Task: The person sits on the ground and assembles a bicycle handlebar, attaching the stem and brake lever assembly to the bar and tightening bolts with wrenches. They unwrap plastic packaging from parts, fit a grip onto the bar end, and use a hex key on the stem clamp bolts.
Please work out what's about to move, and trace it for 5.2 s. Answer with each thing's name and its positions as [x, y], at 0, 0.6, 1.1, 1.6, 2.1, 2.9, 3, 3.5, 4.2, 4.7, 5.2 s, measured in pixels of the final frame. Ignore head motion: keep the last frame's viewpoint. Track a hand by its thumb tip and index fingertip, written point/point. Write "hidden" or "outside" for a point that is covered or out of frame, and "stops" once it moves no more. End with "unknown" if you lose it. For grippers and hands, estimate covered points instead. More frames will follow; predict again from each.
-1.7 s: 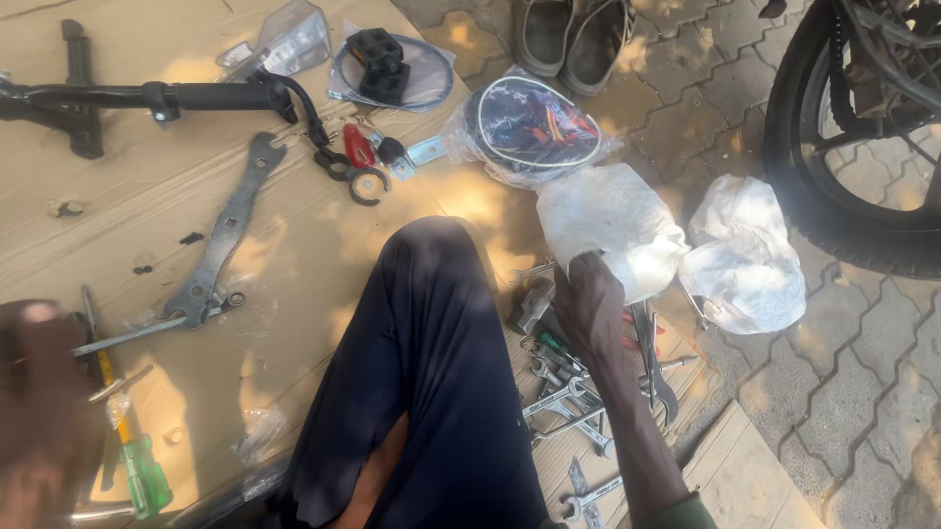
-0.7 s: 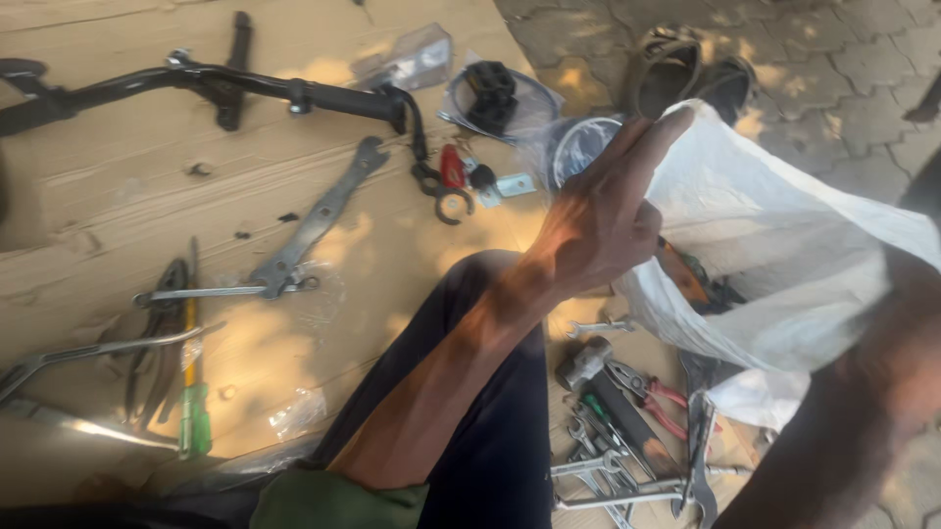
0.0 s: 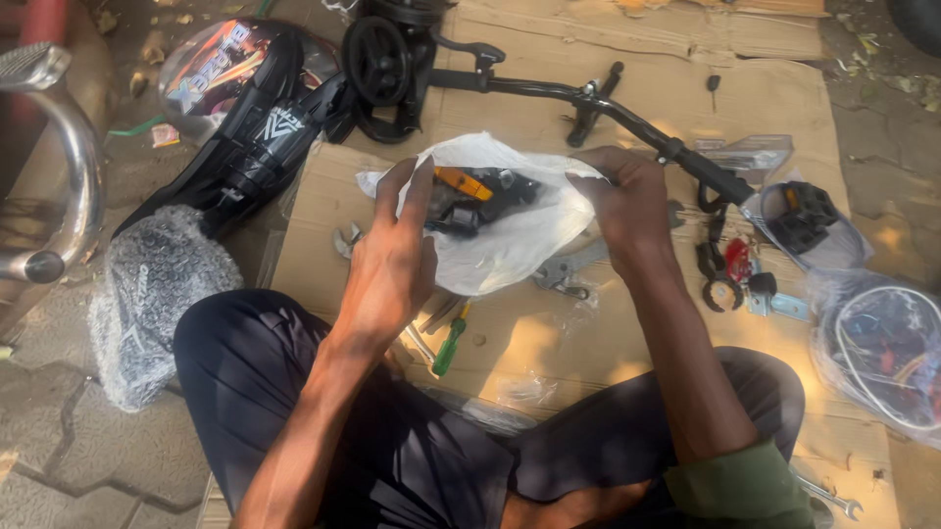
white woven tool bag: [497, 213] [495, 198] [477, 207] [484, 204] [478, 219] [495, 218] [490, 213] [499, 227] [479, 210] [483, 222] [474, 209]
orange-handled tool: [462, 182] [457, 180] [499, 244] hidden hidden [497, 215] [494, 215] [466, 247] [466, 247] [466, 247] [482, 246]
left hand: [423, 244]/[432, 156] [404, 215]/[421, 140] [424, 231]/[435, 148] [410, 221]/[425, 145] [416, 234]/[427, 157] [445, 246]/[458, 165] [443, 245]/[453, 162] [449, 255]/[461, 166] [394, 231]/[403, 159] [392, 231]/[406, 164] [387, 234]/[396, 160]
right hand: [576, 170]/[573, 154] [472, 203]/[467, 184] [523, 243]/[484, 224] [452, 214]/[444, 168] [503, 261]/[489, 251] [531, 194]/[527, 183] [511, 187]/[509, 176] [549, 205]/[530, 201] [451, 202]/[444, 204] [436, 182]/[419, 171] [388, 179]/[382, 161]

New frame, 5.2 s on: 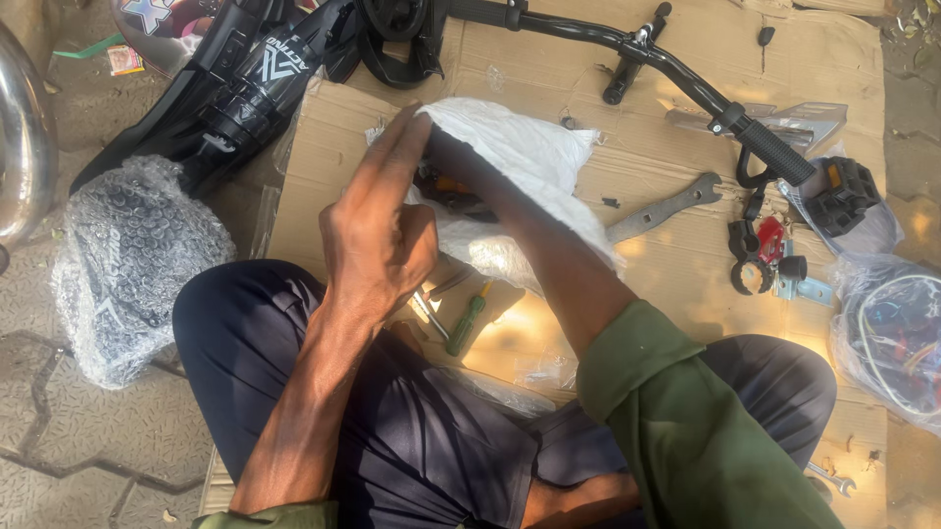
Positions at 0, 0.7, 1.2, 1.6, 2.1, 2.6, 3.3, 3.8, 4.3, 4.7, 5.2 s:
white woven tool bag: [507, 184] [523, 206] [518, 195] [516, 189] [526, 201] [529, 200] [524, 126] [922, 444] [891, 492] stops
black bicycle handlebar with stem: [640, 47] [640, 47] [640, 47] [640, 47] [640, 47] [640, 47] [640, 47] [640, 47] [640, 47] [637, 44] [669, 82]
small silver hex key: hidden hidden hidden hidden [556, 193] [601, 313] hidden hidden hidden hidden hidden
orange-handled tool: [512, 226] [529, 223] [523, 209] [514, 203] [502, 194] [502, 194] hidden hidden hidden hidden hidden
left hand: [403, 206]/[421, 121] [432, 231]/[472, 150] [417, 224]/[449, 135] [443, 235]/[477, 138] [453, 221]/[479, 121] [444, 206]/[457, 106] [493, 207]/[459, 142] [433, 177]/[432, 169] [425, 184]/[415, 172] [437, 197]/[420, 183] [456, 134]/[472, 136]
right hand: [395, 133]/[387, 110] [558, 228]/[534, 211] [532, 188]/[536, 186] [431, 209]/[430, 186] [599, 201]/[589, 211] [615, 292]/[638, 241] [557, 146]/[555, 132] [936, 468]/outside outside [674, 161]/[723, 126] [716, 211]/[745, 193]

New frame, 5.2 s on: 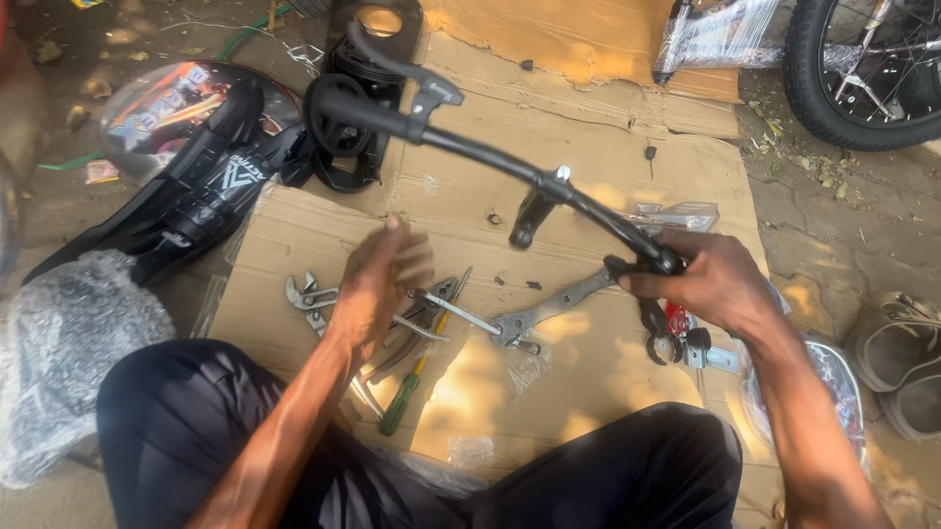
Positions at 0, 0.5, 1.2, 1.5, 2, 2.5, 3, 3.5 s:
black bicycle handlebar with stem: [553, 184] [468, 218] [506, 220] [503, 228] [494, 223] [487, 190] [473, 185] [474, 185]
small silver hex key: hidden hidden hidden hidden hidden [482, 245] [445, 193] [444, 193]
left hand: [392, 225]/[411, 227] [350, 201]/[355, 202] [311, 140]/[442, 148] [334, 135]/[448, 156] [343, 127]/[441, 147] [377, 113]/[435, 135] [378, 96]/[440, 126] [375, 104]/[439, 129]
right hand: [623, 286]/[646, 270] [568, 231]/[577, 208] [603, 307]/[603, 291] [560, 349]/[548, 338] [557, 371]/[553, 367] [489, 262]/[484, 249] [447, 223]/[449, 205] [451, 230]/[456, 204]

